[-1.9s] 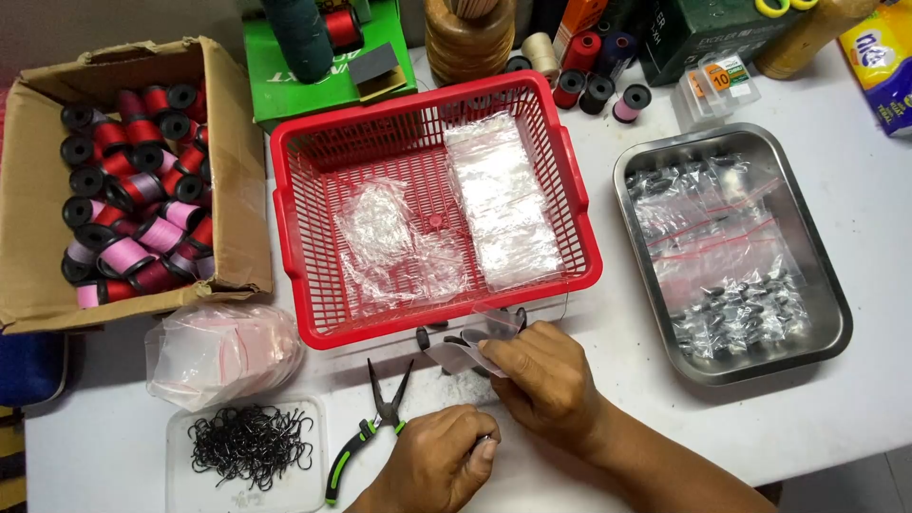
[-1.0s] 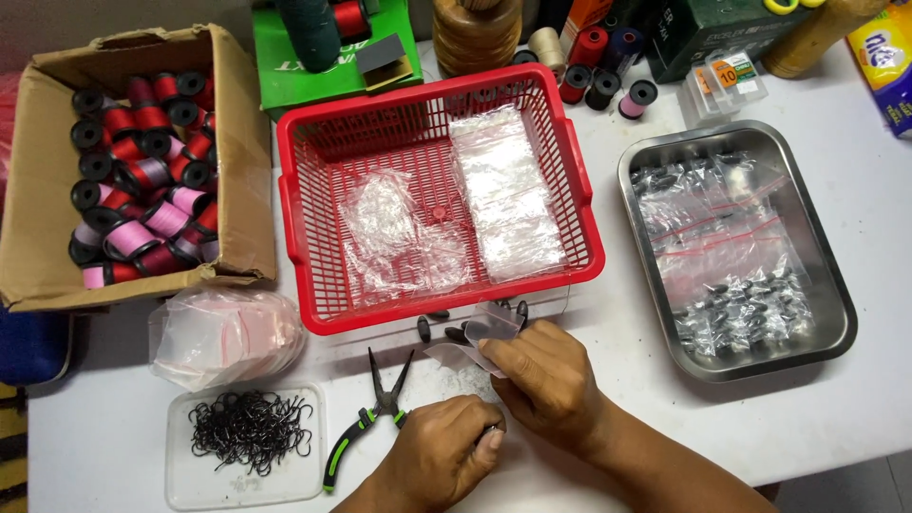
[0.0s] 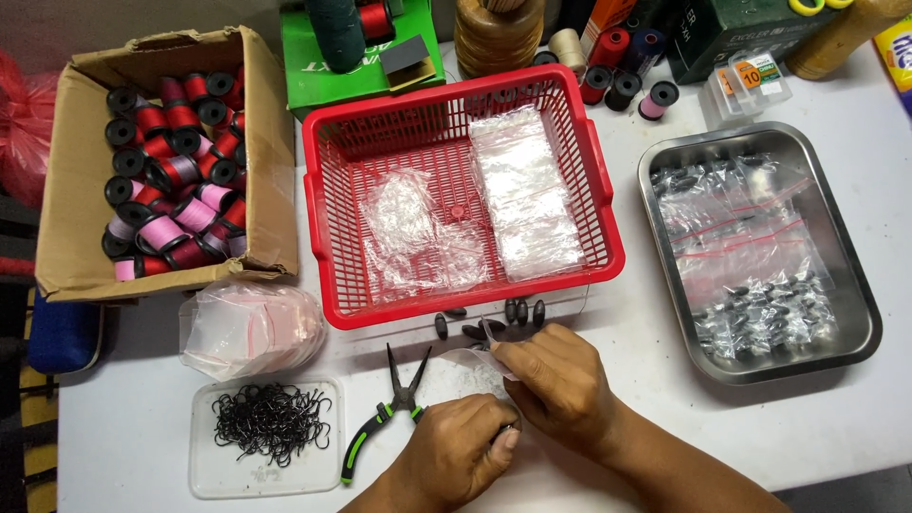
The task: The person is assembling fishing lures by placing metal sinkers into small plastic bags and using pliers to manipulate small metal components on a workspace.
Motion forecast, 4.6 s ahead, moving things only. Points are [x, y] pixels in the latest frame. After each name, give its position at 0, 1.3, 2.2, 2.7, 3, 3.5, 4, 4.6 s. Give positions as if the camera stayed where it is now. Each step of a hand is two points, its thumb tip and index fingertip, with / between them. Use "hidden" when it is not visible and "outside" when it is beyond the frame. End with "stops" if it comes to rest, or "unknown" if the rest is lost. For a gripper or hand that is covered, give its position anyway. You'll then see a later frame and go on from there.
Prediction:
small clear zip bag: [482, 358] [509, 357] [488, 248] hidden hidden hidden hidden hidden
small clear zip bag: [473, 382] [473, 382] [499, 378] [489, 364] [505, 367] [530, 339] [551, 336] [532, 325]
gray oval metal sinker: hidden [465, 379] [451, 379] [444, 380] [460, 394] [446, 339] [456, 341] [466, 344]
left hand: [513, 433]/[509, 432] [442, 397]/[455, 386] [502, 393]/[470, 386] [489, 387]/[458, 391] [513, 395]/[476, 410] [510, 344]/[461, 352] [566, 367]/[520, 362] [530, 346]/[484, 354]
right hand: [508, 364]/[494, 344] [516, 353]/[513, 342] [507, 244]/[497, 242] [477, 272]/[478, 246] [515, 360]/[501, 321] [557, 317]/[548, 308] [578, 292]/[578, 337] [581, 327]/[581, 292]

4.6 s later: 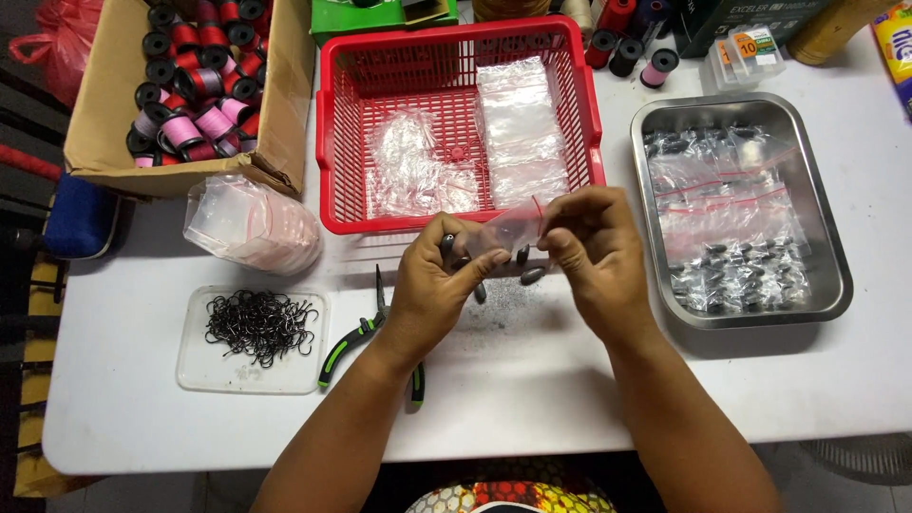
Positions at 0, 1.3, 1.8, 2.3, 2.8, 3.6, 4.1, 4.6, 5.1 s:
small clear zip bag: [510, 232] [522, 220] [533, 221] [553, 207] [575, 160] [550, 231] [580, 232] [549, 221] [509, 259]
gray oval metal sinker: [447, 247] hidden hidden [444, 225] [451, 226] [484, 236] [511, 246] [531, 295] [515, 307]
left hand: [506, 254]/[463, 259] [435, 225]/[447, 255] [451, 222]/[468, 217] [424, 206]/[447, 209] [433, 208]/[445, 211] [489, 237]/[485, 228] [500, 259]/[494, 238] [498, 258]/[462, 195] [520, 282]/[515, 231]
right hand: [554, 230]/[559, 206] [543, 228]/[564, 237] [537, 230]/[537, 221] [601, 203]/[551, 205] [580, 217]/[573, 171] [511, 272]/[555, 195] [518, 259]/[577, 189] [536, 303]/[524, 207] [529, 314]/[486, 247]

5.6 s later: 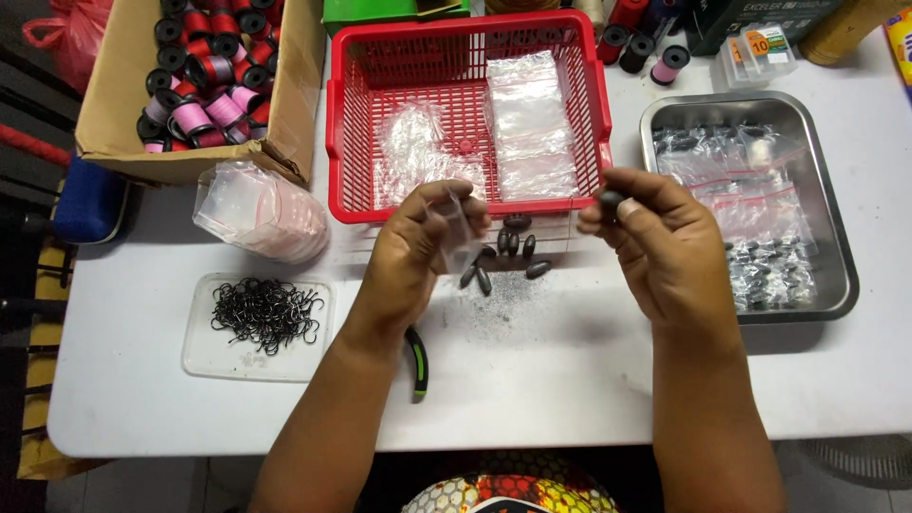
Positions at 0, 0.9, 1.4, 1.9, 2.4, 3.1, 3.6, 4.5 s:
small clear zip bag: [453, 232] [493, 263] [503, 269] [507, 281] [526, 252] [523, 229] [519, 240] [519, 236]
gray oval metal sinker: [611, 201] [629, 201] [602, 202] [520, 258] [531, 265] hidden hidden [514, 242]
left hand: [438, 223]/[461, 189] [470, 217]/[532, 234] [486, 227]/[545, 244] [496, 245]/[540, 266] [522, 243]/[550, 263] [540, 252]/[530, 229] [506, 236]/[512, 225] [504, 230]/[510, 218]
right hand: [620, 208]/[611, 169] [644, 183]/[639, 182] [606, 206]/[598, 187] [527, 249]/[522, 235] [546, 244]/[539, 237] [533, 246]/[542, 202] [537, 233]/[529, 226] [536, 225]/[525, 220]

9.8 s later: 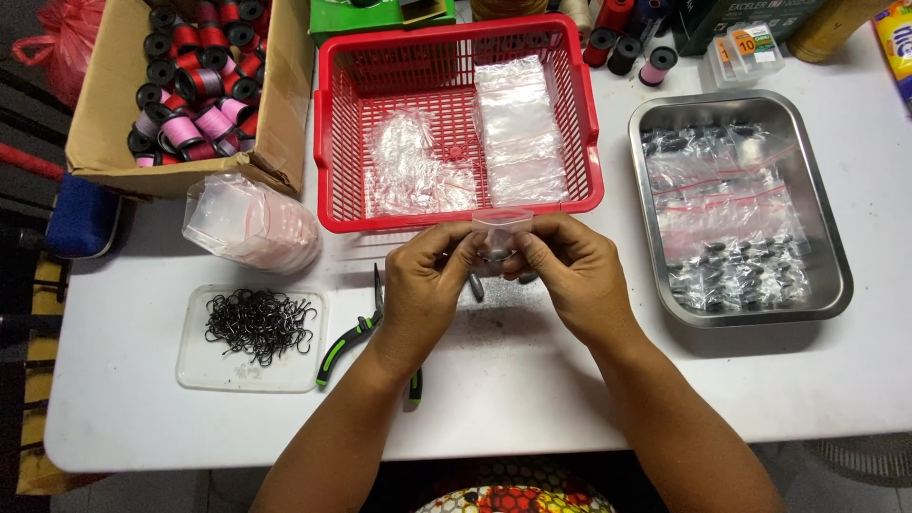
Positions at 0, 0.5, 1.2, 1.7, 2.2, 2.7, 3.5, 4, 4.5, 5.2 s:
small clear zip bag: [500, 237] [501, 237] [501, 244] [500, 240] [504, 236] [500, 247] [508, 255] [510, 256] [510, 259] [501, 257]
left hand: [480, 230]/[491, 229] [481, 230]/[490, 231] [479, 238]/[490, 236] [478, 233]/[491, 236] [505, 255]/[499, 223] [486, 236]/[498, 229] [510, 248]/[514, 240] [498, 246]/[501, 241] [499, 248]/[504, 246] [492, 249]/[492, 244]
right hand: [519, 235]/[510, 231] [518, 237]/[509, 235] [524, 234]/[511, 235] [518, 227]/[506, 231] [508, 244]/[510, 224] [518, 232]/[506, 230] [507, 247]/[502, 239] [506, 251]/[504, 243] [502, 256]/[500, 249] [511, 249]/[498, 240]

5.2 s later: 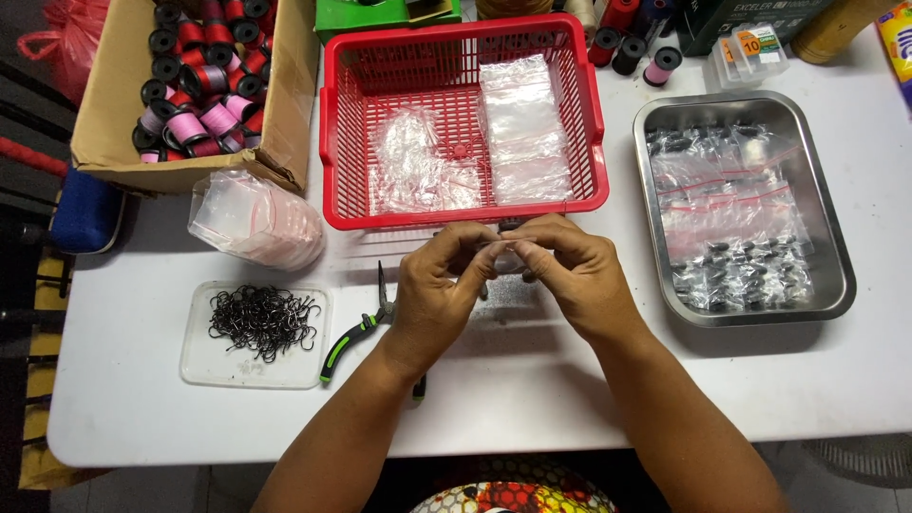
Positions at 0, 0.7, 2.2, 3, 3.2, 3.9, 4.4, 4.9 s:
small clear zip bag: [507, 255] [485, 239] [509, 254] [512, 251] [515, 252] [518, 256] [564, 223] [574, 230]
gray oval metal sinker: hidden [495, 250] hidden hidden hidden hidden [549, 228] [556, 235]
left hand: [498, 247]/[498, 242] [485, 235]/[482, 229] [503, 249]/[499, 253] [527, 274]/[514, 228] [526, 267]/[524, 245] [520, 268]/[513, 232] [543, 288]/[531, 225] [524, 266]/[507, 212]
right hand: [517, 247]/[504, 238] [517, 255]/[503, 232] [524, 247]/[509, 242] [536, 244]/[520, 233] [543, 240]/[525, 227] [512, 277]/[512, 256] [570, 227]/[568, 223] [579, 237]/[568, 225]

